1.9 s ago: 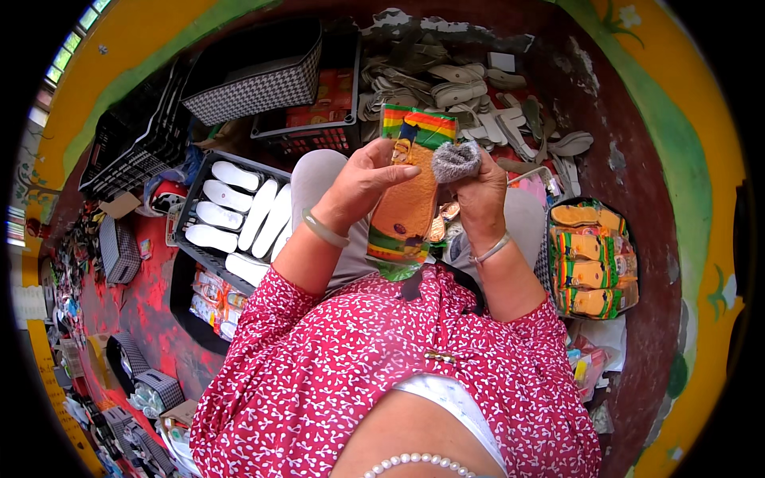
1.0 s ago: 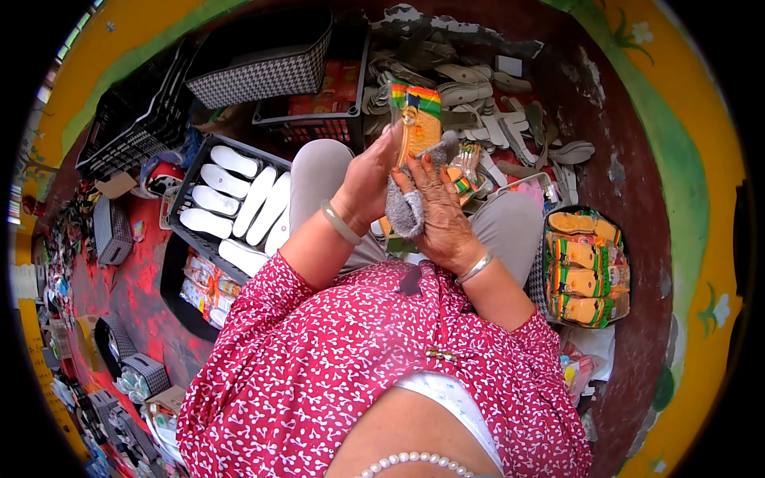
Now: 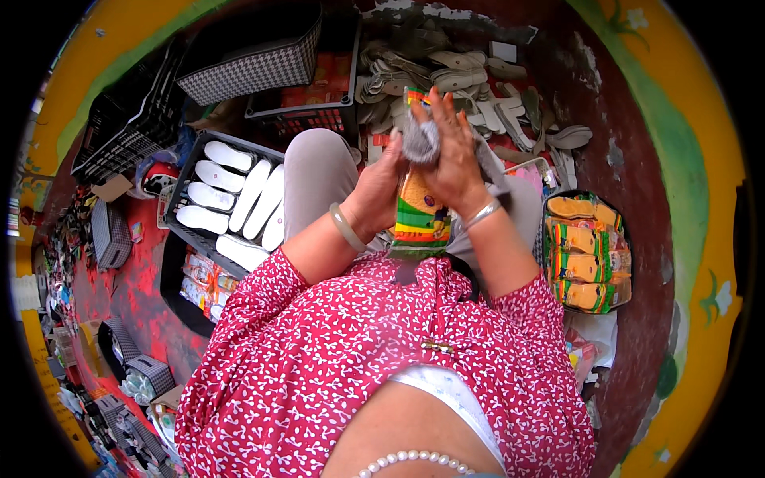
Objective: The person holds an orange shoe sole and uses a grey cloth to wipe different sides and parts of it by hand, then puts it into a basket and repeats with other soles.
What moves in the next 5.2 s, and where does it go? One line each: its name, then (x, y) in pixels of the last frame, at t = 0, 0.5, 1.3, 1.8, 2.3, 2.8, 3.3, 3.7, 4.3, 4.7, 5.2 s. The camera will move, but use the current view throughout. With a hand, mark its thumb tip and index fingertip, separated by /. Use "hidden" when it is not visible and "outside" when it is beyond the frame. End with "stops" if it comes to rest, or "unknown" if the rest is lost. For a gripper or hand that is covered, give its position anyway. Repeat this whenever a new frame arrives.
packaged orange insole: (422, 179) (382, 113) (405, 71) (426, 72) (402, 73) (426, 141) (443, 125) (605, 146) (593, 210) stops
grey cloth: (427, 141) (406, 182) (491, 151) (424, 168) (419, 189) (447, 175) (458, 157) (405, 125) (405, 155) stops
left hand: (393, 129)/(436, 131) (363, 101)/(386, 96) (373, 45)/(401, 22) (423, 83)/(432, 70) (396, 84)/(412, 79) (394, 137)/(413, 123) (410, 130)/(425, 130) (386, 117)/(410, 127) (392, 142)/(399, 161) stops
right hand: (411, 151)/(412, 106) (405, 202)/(391, 162) (489, 149)/(453, 112) (426, 159)/(417, 134) (411, 171)/(401, 152) (458, 150)/(440, 145) (476, 155)/(466, 144) (577, 179)/(577, 164) (598, 208)/(592, 206) (580, 206)/(582, 199) (550, 215)/(566, 207)

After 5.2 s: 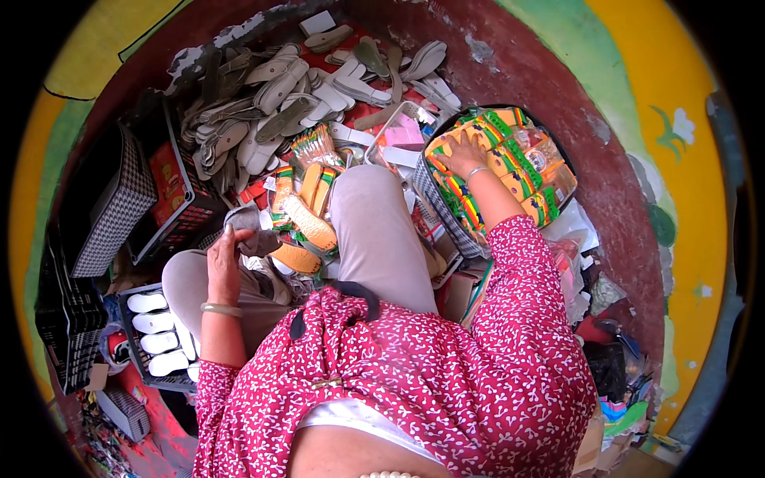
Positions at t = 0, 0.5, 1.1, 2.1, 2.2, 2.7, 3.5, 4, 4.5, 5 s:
grey cloth: (249, 227) (249, 230) (248, 233) (249, 240) (250, 240) (249, 241) (253, 241) (254, 242) (254, 244) (249, 247)
left hand: (228, 226)/(251, 232) (229, 230)/(252, 235) (228, 232)/(252, 239) (231, 236)/(252, 243) (230, 236)/(252, 243) (228, 237)/(251, 243) (230, 238)/(254, 244) (231, 239)/(255, 246) stops

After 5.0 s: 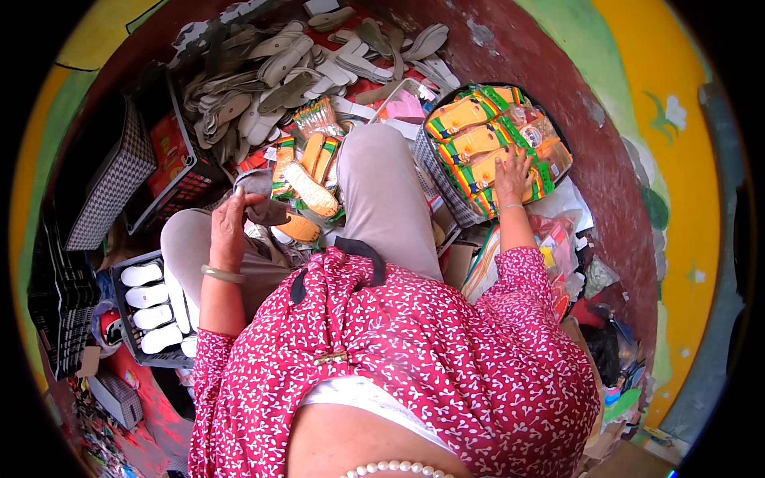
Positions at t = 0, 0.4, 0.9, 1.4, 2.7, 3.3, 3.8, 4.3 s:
grey cloth: (259, 195) (271, 127) (356, 91) (309, 96) (202, 163) (266, 151) (259, 149) (276, 185)
packaged orange insole: (311, 189) (311, 189) (311, 189) (298, 194) (231, 238) (250, 244) (246, 245) (259, 244)
left hand: (238, 190)/(261, 197) (233, 116)/(276, 125) (269, 135)/(275, 139) (323, 195)/(291, 196) (227, 201)/(226, 153) (256, 190)/(262, 155) (249, 186)/(251, 157) (267, 182)/(272, 172)
right hand: (494, 158)/(513, 144) (322, 149)/(314, 106) (366, 65)/(354, 59) (357, 63)/(341, 57) (216, 188)/(198, 160) (246, 115)/(258, 104) (260, 160)/(238, 114) (253, 178)/(258, 158)

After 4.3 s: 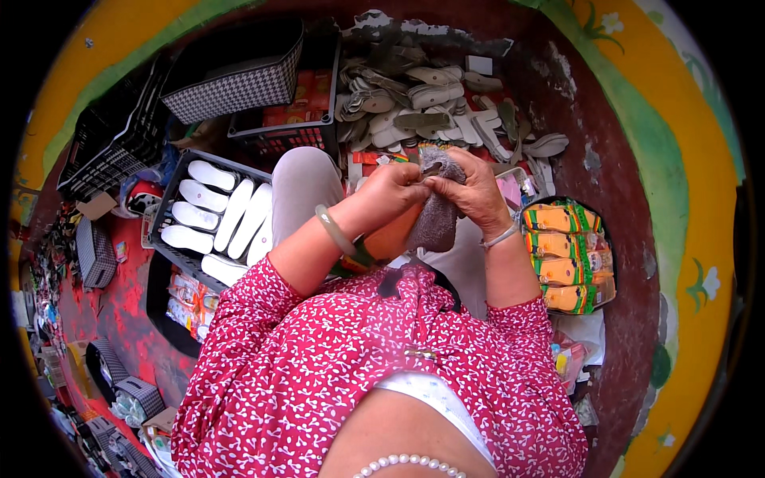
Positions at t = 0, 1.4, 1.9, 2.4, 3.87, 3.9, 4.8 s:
grey cloth: (438, 197) (440, 173) (441, 184) (438, 184) (396, 145) (404, 136) (367, 191)
packaged orange insole: (391, 227) (402, 206) (402, 210) (405, 207) (387, 206) (388, 207) (351, 175)
left hand: (425, 191)/(429, 186) (408, 174)/(419, 160) (405, 178)/(417, 165) (396, 165)/(406, 155) (355, 144)/(411, 156) (357, 147)/(411, 159) (340, 151)/(368, 143)
right hand: (428, 182)/(435, 171) (455, 151)/(438, 140) (434, 160)/(433, 172) (465, 138)/(450, 156) (404, 160)/(400, 148) (405, 156)/(401, 145) (368, 223)/(365, 214)

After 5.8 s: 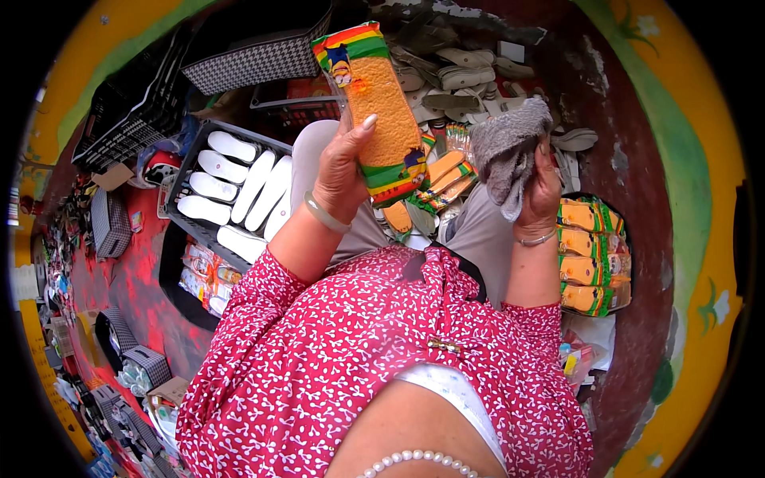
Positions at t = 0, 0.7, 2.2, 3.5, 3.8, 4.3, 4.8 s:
grey cloth: (509, 149) (441, 195) (454, 183) (497, 173) (500, 190) (543, 170) (493, 202)
packaged orange insole: (379, 116) (408, 120) (349, 71) (435, 201) (438, 219) (416, 199) (424, 180)
left hand: (373, 120)/(381, 87) (408, 133)/(408, 99) (341, 74)/(331, 50) (468, 207)/(472, 191) (460, 213)/(470, 201) (426, 190)/(429, 186) (424, 160)/(435, 146)
right hand: (540, 148)/(527, 117) (434, 192)/(427, 157) (497, 162)/(449, 142) (506, 194)/(504, 184) (507, 210)/(510, 199) (545, 179)/(540, 166) (526, 193)/(492, 165)

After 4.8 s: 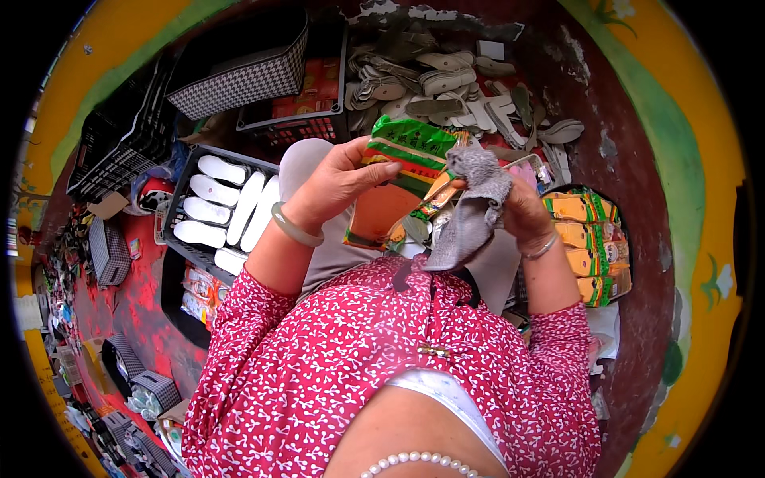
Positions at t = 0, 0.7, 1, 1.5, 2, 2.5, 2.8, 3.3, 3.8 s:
grey cloth: (471, 203) (449, 227) (516, 177) (523, 151) (421, 202) (435, 212) (438, 217) (450, 213) (536, 177)
packaged orange insole: (394, 189) (409, 216) (398, 217) (403, 219) (385, 227) (383, 233) (392, 235) (397, 226) (398, 232)
left hand: (392, 168)/(403, 152) (424, 201)/(435, 185) (413, 191)/(423, 182) (429, 189)/(439, 183) (425, 174)/(440, 174) (427, 185)/(441, 176) (428, 191)/(434, 178) (428, 227)/(425, 203) (405, 227)/(413, 217)
right hand: (504, 191)/(467, 165) (464, 187)/(461, 168) (543, 160)/(539, 149) (530, 161)/(537, 120) (441, 237)/(434, 224) (437, 203)/(450, 161) (437, 206)/(431, 177) (451, 187)/(451, 177) (549, 158)/(545, 149)

